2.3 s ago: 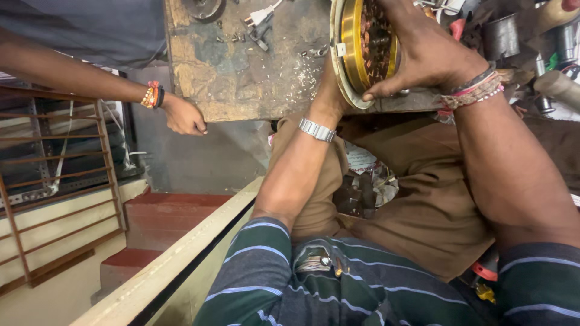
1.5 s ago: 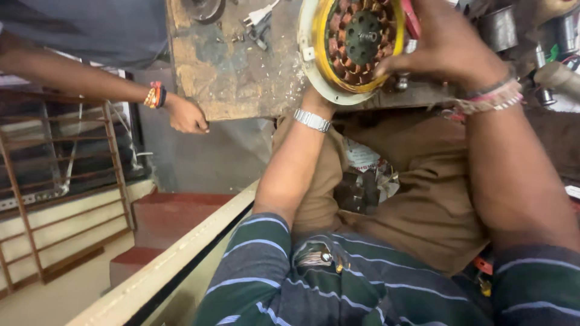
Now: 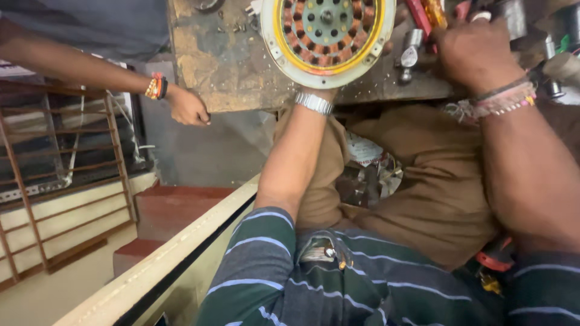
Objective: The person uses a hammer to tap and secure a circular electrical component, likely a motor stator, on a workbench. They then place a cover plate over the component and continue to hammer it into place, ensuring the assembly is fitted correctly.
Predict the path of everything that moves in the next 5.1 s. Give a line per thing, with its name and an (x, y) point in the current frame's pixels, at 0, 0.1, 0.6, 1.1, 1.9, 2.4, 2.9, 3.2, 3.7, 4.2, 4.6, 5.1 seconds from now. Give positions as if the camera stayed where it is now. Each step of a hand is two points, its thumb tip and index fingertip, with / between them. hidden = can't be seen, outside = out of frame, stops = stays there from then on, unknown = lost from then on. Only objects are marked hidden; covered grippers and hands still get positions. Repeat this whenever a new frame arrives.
copper-wound motor stator in white housing: hidden hidden hidden hidden hidden hidden hidden hidden (326, 19) (312, 22) (322, 28) (350, 33)
yellow metal ring: hidden hidden hidden hidden hidden hidden hidden hidden (325, 16) (312, 20) (323, 26) (350, 31)
ball-peen hammer with wooden handle: (430, 56) (429, 59) (454, 30) (421, 41) (406, 57) outside (439, 30) (412, 43) (368, 77) (423, 60) (422, 63) (452, 68)
right hand: (436, 55)/(447, 48) (438, 51)/(448, 52) (438, 55)/(466, 38) (404, 63)/(417, 49) (405, 78)/(417, 56) (455, 23)/(462, 15) (435, 51)/(454, 26) (412, 65)/(417, 31) (379, 95)/(372, 68) (433, 76)/(426, 56) (417, 63)/(419, 34) (329, 93)/outside

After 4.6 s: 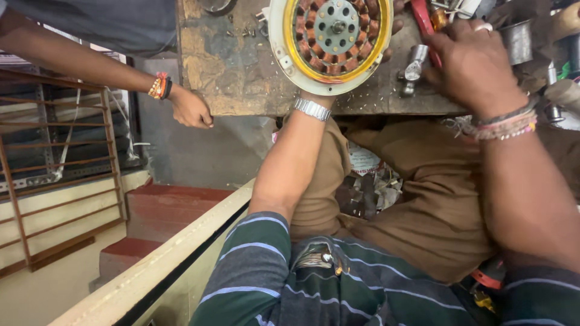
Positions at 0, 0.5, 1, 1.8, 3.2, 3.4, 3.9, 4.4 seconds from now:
copper-wound motor stator in white housing: (333, 29) (362, 36) (367, 38) (371, 43) (406, 14) (403, 5) (406, 6) (387, 18)
yellow metal ring: (335, 27) (362, 34) (367, 36) (373, 40) (406, 14) (404, 5) (406, 6) (390, 18)
ball-peen hammer with wooden handle: (430, 71) (556, 53) stops
left hand: (321, 6)/outside (346, 22)/outside (358, 22)/outside (357, 25)/(381, 5) (349, 9)/outside (345, 11)/outside (347, 12)/outside (331, 9)/(350, 1)
right hand: (425, 70)/(429, 41) (338, 94)/outside (341, 91)/outside (350, 91)/outside outside outside outside unknown

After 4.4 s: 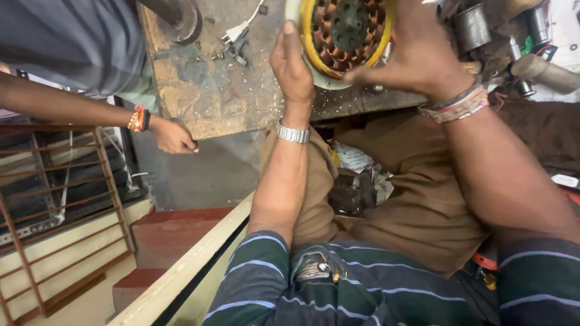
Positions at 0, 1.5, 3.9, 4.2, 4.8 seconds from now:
copper-wound motor stator in white housing: (343, 29) (341, 40) (325, 48) (320, 44) (323, 44)
yellow metal ring: (345, 29) (344, 38) (320, 46) (312, 49) (319, 42)
screwdriver with amber handle: (402, 30) (402, 30) hidden (358, 105) (450, 27)
left hand: (287, 29)/(305, 19) (328, 23)/(323, 6) (360, 68)/(341, 18) (359, 73)/(336, 9) (355, 79)/(339, 7)

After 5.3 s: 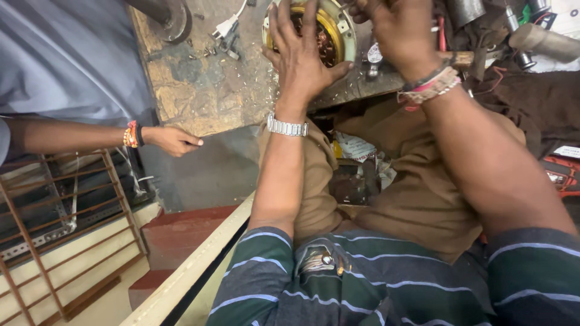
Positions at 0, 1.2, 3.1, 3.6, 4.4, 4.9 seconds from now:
copper-wound motor stator in white housing: (310, 34) (310, 41) (338, 26) stops
yellow metal ring: (307, 36) (305, 43) (292, 33) (346, 23) (337, 28) (337, 29)
left hand: (349, 66)/outside (341, 66)/outside (226, 49)/outside (299, 7)/(295, 3) (297, 7)/(290, 12) (300, 8)/(289, 18)
right hand: outside (416, 7)/outside (392, 9)/(382, 15) (404, 5)/(406, 1) (378, 17)/(383, 10) (379, 24)/(379, 16)

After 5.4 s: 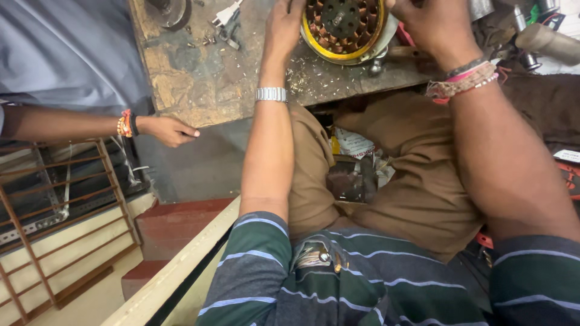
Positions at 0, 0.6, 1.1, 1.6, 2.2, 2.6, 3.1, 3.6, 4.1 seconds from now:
copper-wound motor stator in white housing: (344, 20) (363, 23) (352, 30) (344, 16) (344, 13) (346, 12) outside outside outside
yellow metal ring: (343, 20) (365, 22) (355, 27) (343, 13) (343, 11) (346, 10) outside outside outside
left hand: outside (310, 17)/outside (305, 15)/(312, 0) (292, 15)/(305, 5) (300, 18)/(307, 8) (296, 15)/(303, 4) (318, 32)/(320, 1) (315, 6)/outside (297, 0)/outside
right hand: (392, 6)/outside outside outside outside outside outside outside outside outside

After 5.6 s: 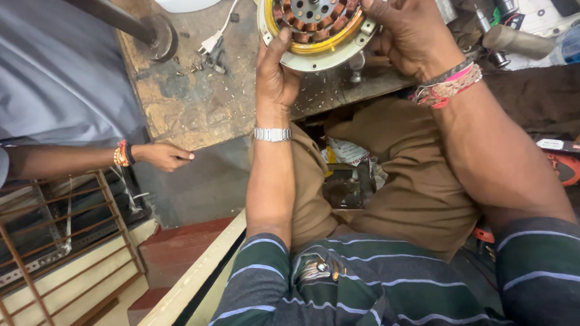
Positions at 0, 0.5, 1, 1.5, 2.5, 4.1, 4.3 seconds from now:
copper-wound motor stator in white housing: (317, 14) (298, 16) (288, 21) (290, 23) (316, 31) (323, 42) (332, 47)
yellow metal ring: (316, 9) (298, 12) (286, 17) (289, 21) (316, 31) (326, 40) (336, 45)
ball-peen hammer with wooden handle: (381, 62) (374, 60) (398, 37) (352, 19) outside hidden (301, 9)
left hand: (285, 38)/(282, 10) (277, 39)/(268, 18) (235, 40)/(256, 19) (243, 34)/(259, 15) (268, 42)/(274, 25) (289, 40)/(290, 24) (301, 44)/(301, 27)
right hand: (369, 3)/(360, 1) (377, 59)/(380, 52) (389, 48)/(397, 28) (371, 36)/(378, 28) outside unknown

